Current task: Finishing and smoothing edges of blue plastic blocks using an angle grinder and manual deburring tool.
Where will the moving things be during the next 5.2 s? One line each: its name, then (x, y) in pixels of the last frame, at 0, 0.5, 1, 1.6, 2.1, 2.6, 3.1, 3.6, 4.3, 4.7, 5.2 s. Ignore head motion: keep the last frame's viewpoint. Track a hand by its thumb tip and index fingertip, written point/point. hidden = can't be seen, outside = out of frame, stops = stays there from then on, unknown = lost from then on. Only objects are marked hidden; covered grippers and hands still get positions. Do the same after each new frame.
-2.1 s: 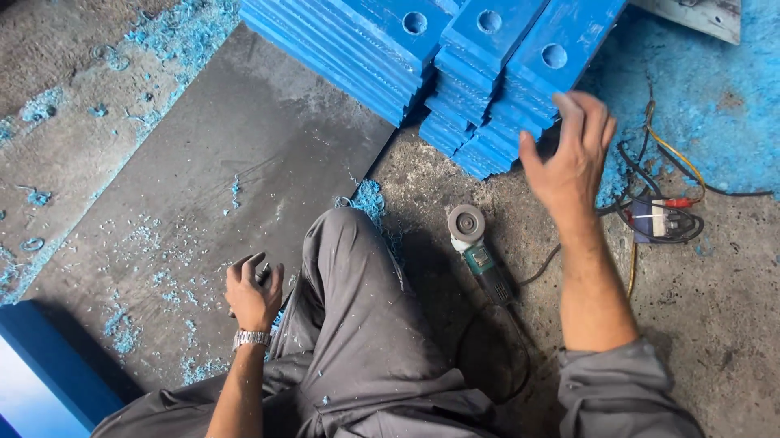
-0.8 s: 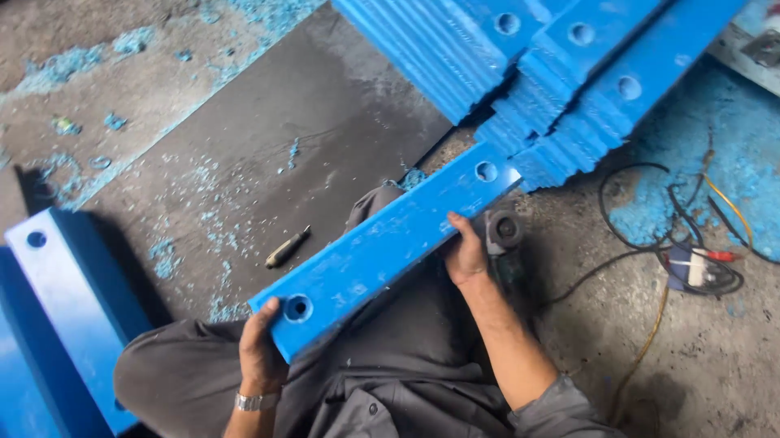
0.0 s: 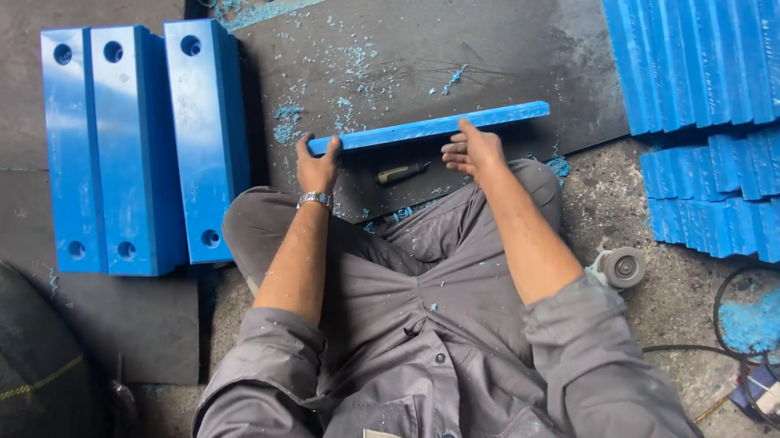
blue plastic block with two holes: (427, 128) (437, 127) (445, 126) (418, 130) (417, 126) (418, 127) (418, 128) (416, 127) (412, 131) (406, 130) (424, 125)
angle grinder: (615, 271) (605, 307) (599, 291) (629, 189) (573, 151) (577, 149) (547, 148) (553, 146) (541, 149) (469, 154) (429, 162)
left hand: (337, 141)/(308, 136) (359, 136)/(321, 111) (375, 155)/(359, 119) (362, 151)/(349, 131) (367, 154)/(356, 130) (367, 156)/(358, 129) (368, 155)/(358, 130) (368, 156)/(358, 131) (367, 158)/(357, 135) (342, 160)/(333, 133) (349, 163)/(346, 135)
right hand: (463, 123)/(455, 138) (581, 328)/(614, 337) (573, 305)/(610, 312) (618, 219)/(600, 207) (557, 166)/(575, 152) (559, 160)/(576, 149) (532, 169)/(555, 144) (533, 162)/(557, 146) (522, 163)/(547, 151) (453, 173)/(479, 148) (422, 186)/(445, 160)

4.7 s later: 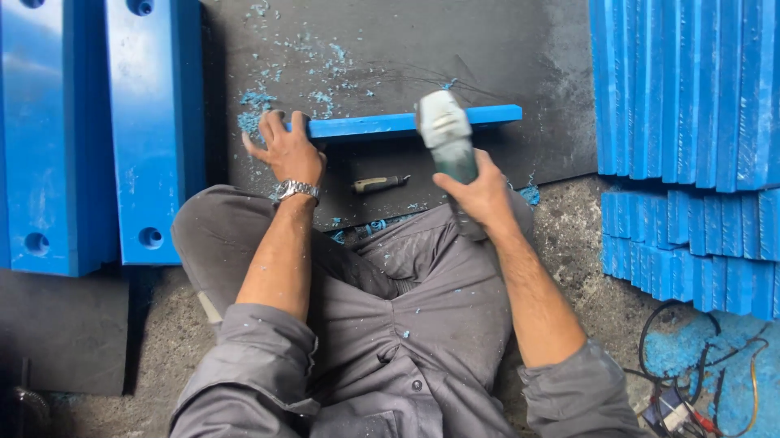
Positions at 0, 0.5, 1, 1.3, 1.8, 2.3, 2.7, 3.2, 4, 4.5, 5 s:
blue plastic block with two holes: (390, 124) (413, 120) (413, 117) (427, 117) (438, 120) (471, 112) (472, 102) (468, 99) (468, 109) stops
angle grinder: (453, 156) (412, 161) (433, 162) (418, 164) (614, 158) (507, 165) (423, 162) (454, 150) (436, 164) (445, 162) (529, 153)
left hand: (316, 148)/(308, 118) (324, 152)/(323, 121) (324, 149)/(318, 119) (320, 147)/(311, 119) (338, 143)/(326, 122) (367, 149)/(361, 126) (362, 144)/(360, 119) (359, 142)/(359, 115) (357, 147)/(361, 121) (355, 151)/(359, 121) (369, 141)/(361, 118)
right hand: (438, 175)/(464, 150) (404, 187)/(429, 160) (416, 182)/(440, 164) (406, 186)/(430, 160) (591, 162)/(599, 158) (487, 176)/(501, 163) (409, 182)/(431, 158) (428, 166)/(453, 151) (426, 175)/(434, 163) (435, 172)/(443, 165) (516, 159)/(523, 153)

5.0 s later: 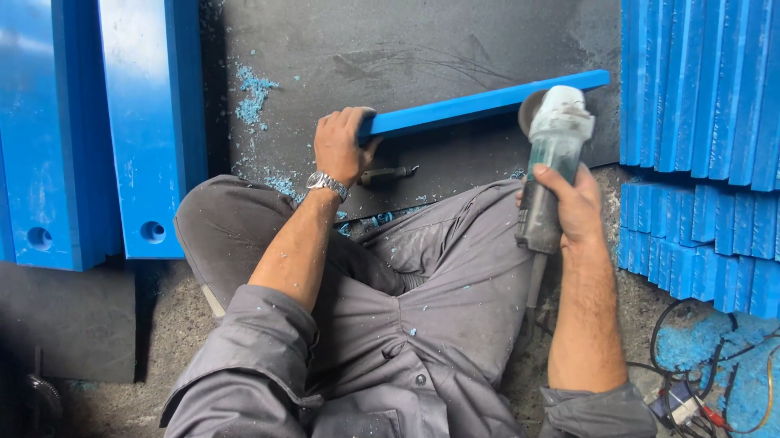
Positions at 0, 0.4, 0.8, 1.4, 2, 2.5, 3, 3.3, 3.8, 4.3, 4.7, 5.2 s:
blue plastic block with two holes: (483, 103) (433, 120) (430, 123) (423, 117) (415, 60) (433, 165) (420, 169) (419, 169) (415, 167) (417, 170) (411, 175) (409, 173)
angle grinder: (552, 161) (483, 184) (451, 176) (611, 145) (631, 250) (587, 306) (569, 292) (563, 286) (546, 284) (551, 287) (539, 292) (541, 292)
left hand: (378, 138)/(369, 115) (330, 151)/(326, 120) (356, 143)/(359, 130) (352, 141)/(352, 128) (318, 83)/(265, 43) (434, 202)/(468, 180) (434, 202)/(444, 175) (438, 200)/(447, 175) (440, 204)/(449, 177) (439, 204)/(449, 179) (431, 203)/(445, 180) (437, 208)/(446, 181)
right hand: (538, 168)/(545, 159) (469, 200)/(476, 186) (443, 192)/(452, 174) (602, 145)/(594, 147) (615, 276)/(608, 240) (562, 347)/(558, 295) (526, 333)/(546, 288) (518, 325)/(545, 281) (502, 327)/(534, 280) (501, 330)/(526, 286) (491, 340)/(516, 291) (500, 342)/(525, 287)

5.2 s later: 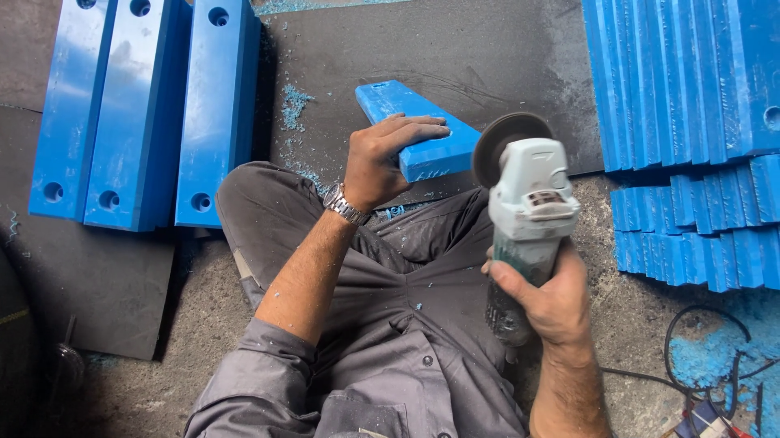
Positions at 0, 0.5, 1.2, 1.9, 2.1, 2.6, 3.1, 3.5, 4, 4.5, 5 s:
blue plastic block with two holes: (418, 127) (418, 122) (421, 126) (422, 127) (424, 133) (433, 141) (431, 143) (494, 99) (456, 106) (424, 108) (429, 118)
angle grinder: (526, 226) (509, 235) (482, 240) (522, 242) (565, 250) (495, 298) (565, 278) (649, 266) (645, 240) (589, 145) (568, 131)
left hand: (439, 160)/(445, 128) (447, 165)/(449, 127) (452, 166)/(452, 129) (452, 168)/(452, 130) (451, 176)/(451, 138) (460, 199)/(462, 162) (460, 199)/(465, 165) (504, 120)/(525, 83) (463, 107)/(465, 100) (410, 121)/(408, 102) (386, 133)/(374, 118)
right hand: (495, 269)/(514, 230) (478, 279)/(500, 239) (459, 283)/(485, 239) (488, 284)/(512, 242) (530, 286)/(541, 250) (483, 350)/(497, 284) (544, 316)/(546, 283) (634, 280)/(628, 261) (630, 251)/(623, 240) (571, 154)/(579, 149) (551, 138)/(563, 131)

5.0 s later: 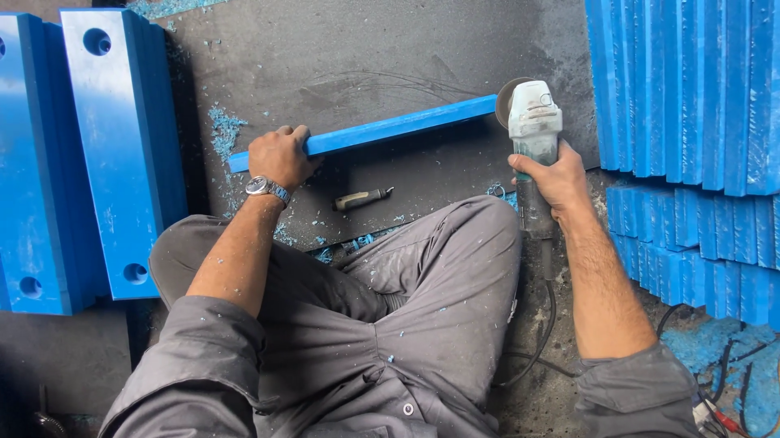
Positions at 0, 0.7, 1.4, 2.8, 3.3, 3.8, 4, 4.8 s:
blue plastic block with two holes: (369, 133) (370, 135) (378, 132) (419, 124) (418, 125) (427, 125) (427, 126) (413, 131)
angle grinder: (533, 148) (439, 160) (539, 156) (388, 180) (378, 187) (343, 209) (373, 199) (473, 198)
left hand: (320, 158)/(302, 143) (319, 157)/(305, 142) (258, 163)/(261, 150) (302, 172)/(304, 152) (307, 172)/(306, 150) (306, 176)/(309, 151) (303, 179)/(307, 150) (303, 172)/(304, 153)
right hand: (512, 160)/(527, 145) (426, 180)/(451, 155) (520, 162)/(531, 152) (369, 201)/(391, 173) (353, 209)/(378, 181) (324, 224)/(353, 203) (354, 211)/(383, 197) (461, 217)/(467, 194)

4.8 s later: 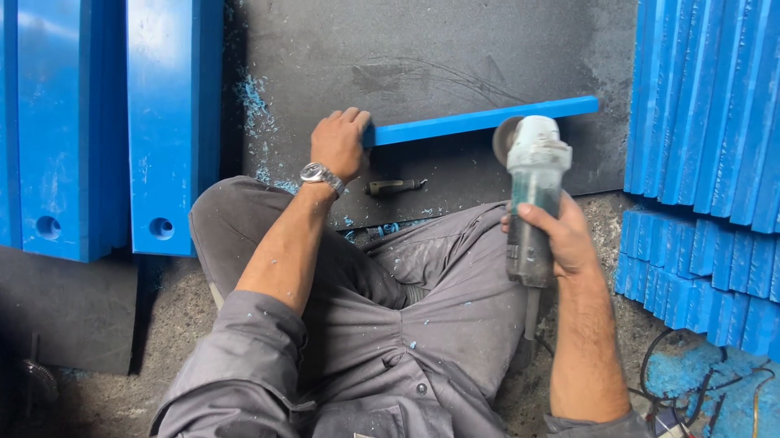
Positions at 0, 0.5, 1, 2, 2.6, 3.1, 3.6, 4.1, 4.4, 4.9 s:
blue plastic block with two holes: (475, 120) (403, 136) (408, 140) (411, 88) (465, 140) (490, 185) (483, 189) (468, 181) (469, 190) (482, 193)
angle grinder: (534, 192) (454, 193) (489, 185) (573, 248) (579, 294) (600, 328) (587, 318) (532, 313) (565, 321) (607, 335)
left hand: (359, 145)/(364, 126) (348, 149)/(352, 136) (356, 154)/(359, 141) (305, 91)/(303, 60) (467, 160)/(469, 117) (493, 213)/(519, 185) (502, 229)/(515, 195) (503, 229)/(515, 198) (506, 233)/(519, 202) (506, 235)/(522, 204)
right hand: (523, 208)/(525, 188) (440, 220)/(454, 185) (478, 200)/(483, 183) (568, 265)/(561, 237) (560, 324)/(555, 280) (551, 355)/(572, 317) (539, 348)/(572, 302) (492, 354)/(526, 309) (513, 355)/(535, 319) (556, 362)/(577, 321)

